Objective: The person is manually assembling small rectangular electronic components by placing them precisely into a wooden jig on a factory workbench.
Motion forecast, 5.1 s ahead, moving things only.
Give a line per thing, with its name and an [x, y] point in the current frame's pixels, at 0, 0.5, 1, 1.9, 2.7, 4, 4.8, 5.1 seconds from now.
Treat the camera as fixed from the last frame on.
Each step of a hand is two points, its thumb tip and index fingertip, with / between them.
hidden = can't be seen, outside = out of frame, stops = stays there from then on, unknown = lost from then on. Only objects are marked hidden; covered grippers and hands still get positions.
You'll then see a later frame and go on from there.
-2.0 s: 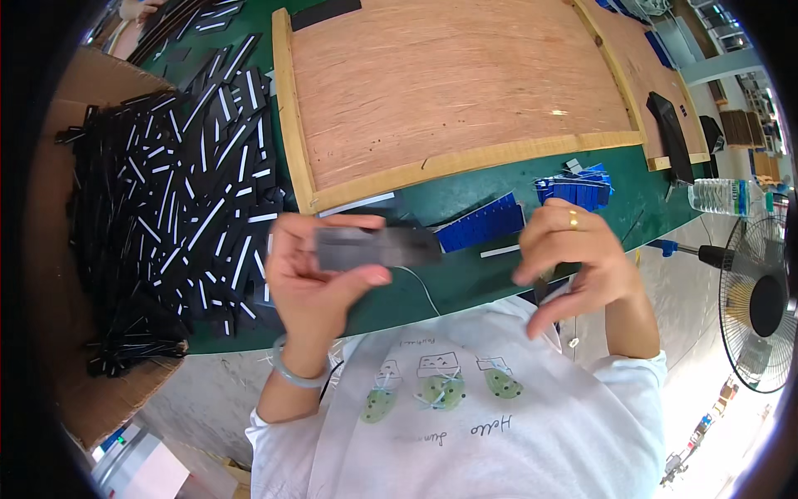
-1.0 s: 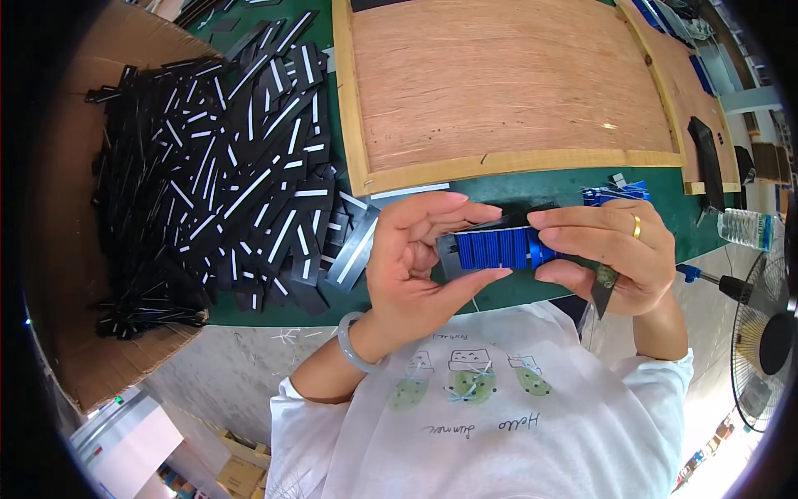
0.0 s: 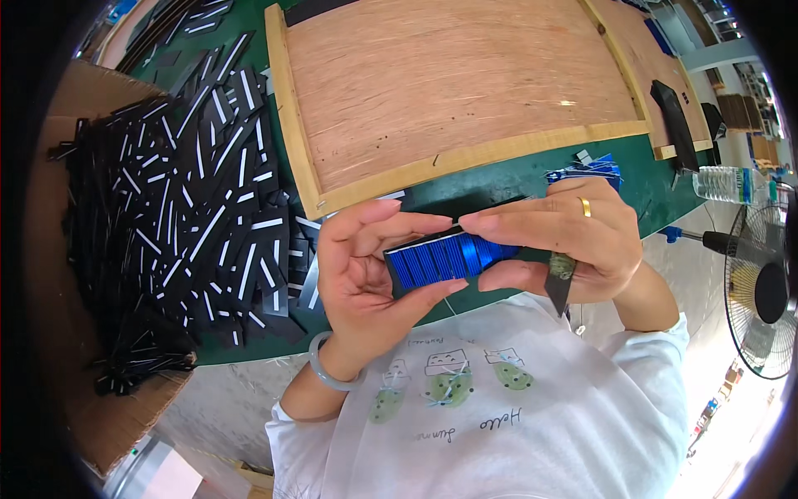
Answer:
small knife with wrapped handle: [560, 277] [563, 273] [556, 272] [565, 186] [438, 239] [301, 19] [544, 236] [541, 252]
black rectangular backing plate: [451, 249] [458, 246] [457, 245] [511, 220] [361, 264] [294, 5] [315, 9] [315, 9]
blue solar cell strip: [451, 258] [457, 255] [455, 255] [516, 219] [395, 265] hidden hidden hidden
black rectangular backing plate: hidden hidden hidden hidden hidden [236, 217] [316, 217] [343, 211]
white adhesive liner strip: hidden hidden hidden hidden hidden [232, 220] [492, 277] [492, 277]
left hand: [458, 286]/[394, 203] [464, 288]/[403, 201] [465, 286]/[406, 202] [466, 303]/[475, 297] [313, 254]/[319, 232] [229, 222]/[220, 196] [314, 232]/[274, 189] [326, 233]/[300, 201]
right hand: [490, 287]/[486, 219] [494, 282]/[493, 219] [496, 280]/[493, 218] [520, 184]/[504, 187] [396, 338]/[313, 236] [276, 43]/[280, 29] [511, 239]/[515, 217] [512, 243]/[513, 224]

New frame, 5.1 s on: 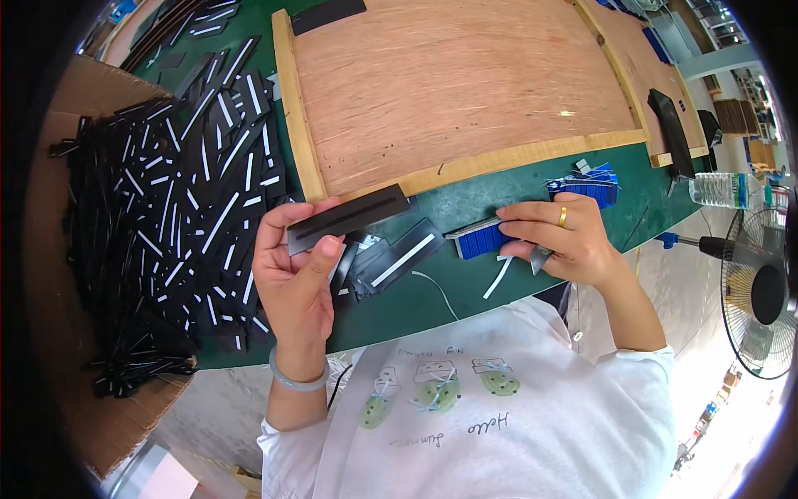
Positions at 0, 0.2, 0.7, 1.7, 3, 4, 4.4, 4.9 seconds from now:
small knife with wrapped handle: [540, 258] [538, 257] [576, 285] [562, 300] [535, 286] [546, 280] [545, 274] [544, 300]
black rectangular backing plate: [348, 217] [344, 215] [443, 243] [435, 243] [451, 246] [466, 256] [464, 254] [467, 249]
blue solar cell strip: [489, 237] [487, 236] [485, 272] [472, 279] [452, 264] [466, 264] [465, 262] [465, 255]
left hand: [332, 238]/[305, 207] [326, 241]/[304, 207] [442, 284]/[393, 211] [439, 277]/[384, 206] [455, 284]/[402, 204] [467, 294]/[408, 196] [467, 295]/[407, 197] [463, 295]/[453, 268]
right hand: [512, 250]/[513, 231] [512, 251]/[511, 231] [514, 293]/[524, 246] [503, 288]/[511, 254] [483, 284]/[479, 234] [485, 300]/[489, 228] [489, 293]/[490, 224] [502, 319]/[488, 265]

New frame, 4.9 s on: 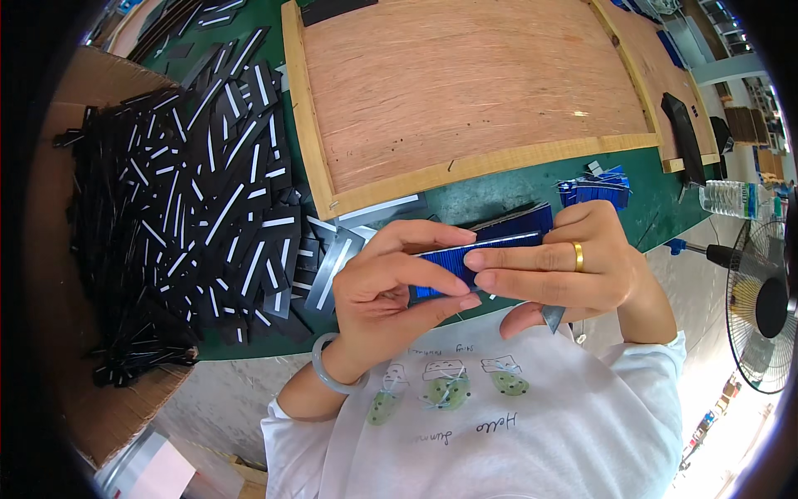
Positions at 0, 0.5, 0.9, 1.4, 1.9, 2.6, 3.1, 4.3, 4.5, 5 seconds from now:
small knife with wrapped handle: [552, 314] [574, 253] [591, 180] [584, 190] [463, 51] outside [365, 14] [566, 240] [536, 243] [537, 232]
black rectangular backing plate: [476, 258] [483, 311] [462, 335] [383, 233] [421, 339] outside [328, 10] [322, 15] stops
blue solar cell strip: [474, 264] [490, 286] [481, 286] [417, 218] [454, 329] hidden hidden hidden hidden hidden
black rectangular backing plate: hidden hidden hidden hidden hidden [220, 216] [232, 227] [253, 251] [303, 278] [351, 349]
blue solar cell strip: hidden hidden hidden hidden hidden hidden hidden [507, 241] [495, 232] [499, 224]
left hand: [470, 305]/[461, 278] [478, 339]/[477, 317] [458, 345]/[465, 362] [347, 254]/[289, 237] [388, 312]/[399, 288] [243, 241]/[212, 209] [241, 248]/[231, 232] [227, 286]/[234, 268] [314, 306]/[286, 278] [364, 363]/[342, 345]
right hand: [509, 330]/[497, 277] [525, 249]/[559, 205] [527, 196]/[522, 179] [527, 190]/[512, 173] [451, 340]/[402, 295] outside [353, 20]/[343, 8] [536, 258]/[524, 204] [524, 248]/[505, 204] [523, 240]/[506, 202]

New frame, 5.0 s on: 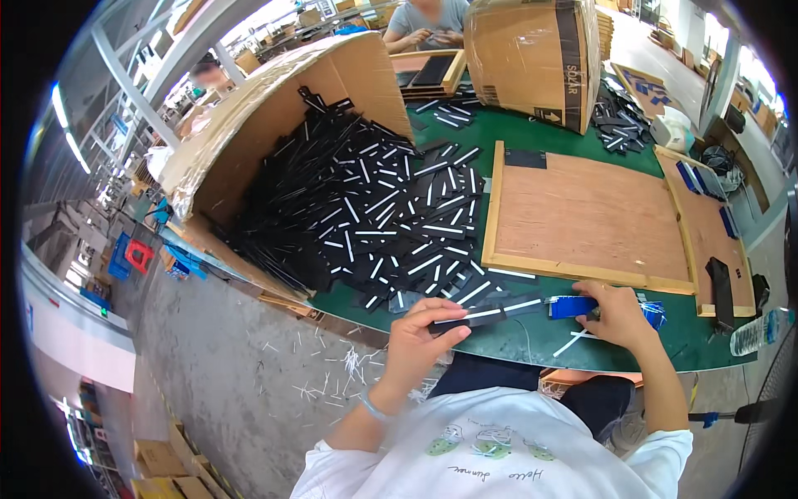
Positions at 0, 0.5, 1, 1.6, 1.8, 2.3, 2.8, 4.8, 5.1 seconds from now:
small knife with wrapped handle: [594, 316] [596, 306] [613, 308] [643, 311] [643, 329] [636, 328] [636, 326] [642, 329] [642, 331]
black rectangular backing plate: [468, 319] [465, 299] [456, 294] [465, 294] [466, 294] [465, 297] [469, 296] [471, 299] [473, 303]
left hand: [467, 335]/[465, 312] [470, 316]/[465, 298] [464, 308]/[446, 296] [471, 312]/[457, 306] [471, 311]/[457, 307] [469, 311]/[458, 305] [471, 312]/[460, 307] [473, 316]/[464, 314] [476, 320]/[466, 318]
right hand: [584, 322]/[580, 290] [586, 313]/[585, 281] [595, 324]/[603, 281] [654, 310]/[647, 304] [642, 317]/[640, 311] [634, 315]/[636, 309] [631, 317]/[633, 313] [640, 315]/[644, 308] [638, 320]/[642, 315]

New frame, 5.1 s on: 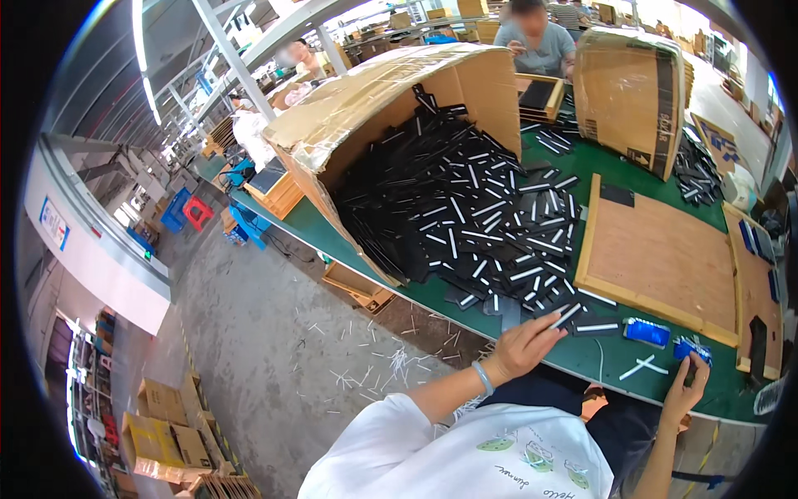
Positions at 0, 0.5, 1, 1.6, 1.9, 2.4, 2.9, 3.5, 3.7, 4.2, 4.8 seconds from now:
small knife with wrapped handle: [691, 373] [687, 375] [682, 371] [680, 377] [678, 380] [678, 378] [679, 379] [673, 378] [671, 377] [665, 376] [665, 357]
black rectangular backing plate: [562, 318] [562, 325] [558, 322] [556, 313] [553, 313] [553, 316] [554, 319] [630, 355] [635, 367] [580, 329] [591, 329]
left hand: [560, 335]/[555, 331] [557, 341]/[558, 333] [560, 334]/[552, 330] [554, 328]/[548, 321] [550, 328]/[545, 319] [554, 332]/[546, 323] [553, 335]/[544, 328] [623, 375]/[619, 330] [630, 390]/[631, 339] [576, 343]/[560, 310] [579, 350]/[581, 320]
right hand: [690, 362]/[693, 358] [690, 365]/[694, 360] [685, 360]/[689, 354] [681, 365]/[687, 358] [676, 370]/[683, 362] [678, 367]/[683, 359] [679, 368]/[684, 360] [649, 362]/[661, 351] [635, 364]/[646, 352] [648, 371]/[659, 358] [652, 347]/[657, 339]

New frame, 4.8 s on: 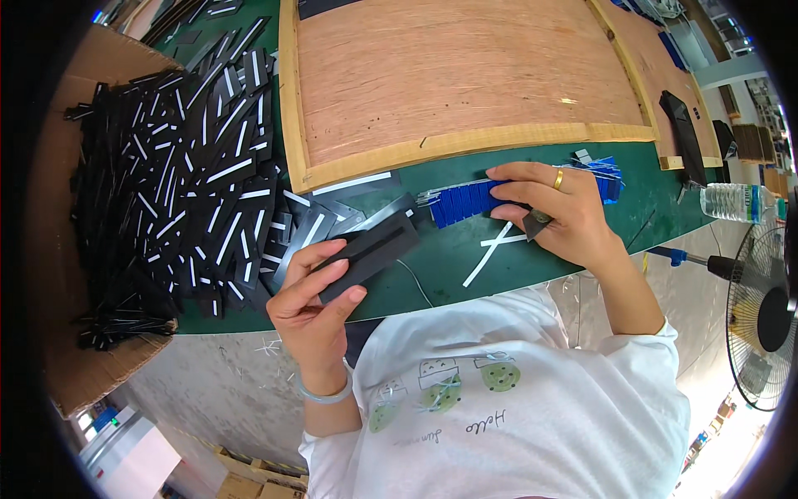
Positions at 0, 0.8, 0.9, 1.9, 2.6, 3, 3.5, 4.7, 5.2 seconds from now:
small knife with wrapped handle: [536, 222] [575, 254] [574, 259] [553, 275] [553, 275] [548, 284] [542, 302] [534, 293] [538, 327]
black rectangular backing plate: [368, 254] [377, 237] [390, 242] [429, 262] [430, 253] [437, 256] [446, 280] stops
blue solar cell strip: [478, 200] [473, 229] [469, 239] [447, 272] [453, 266] [448, 270] [447, 286] [444, 280] [441, 284]
left hand: [368, 297]/[337, 258] [383, 266]/[316, 213] [394, 270]/[326, 214] [451, 289]/[377, 222] [444, 287]/[370, 224] [450, 288]/[373, 223] [451, 312]/[368, 228] [451, 308]/[375, 227] [445, 313]/[423, 288]
right hand: [504, 210]/[508, 196] [503, 256]/[503, 207] [499, 263]/[496, 213] [481, 293]/[474, 237] [483, 289]/[477, 238] [481, 294]/[469, 242] [474, 315]/[460, 263] [474, 304]/[458, 253] [498, 336]/[460, 298]

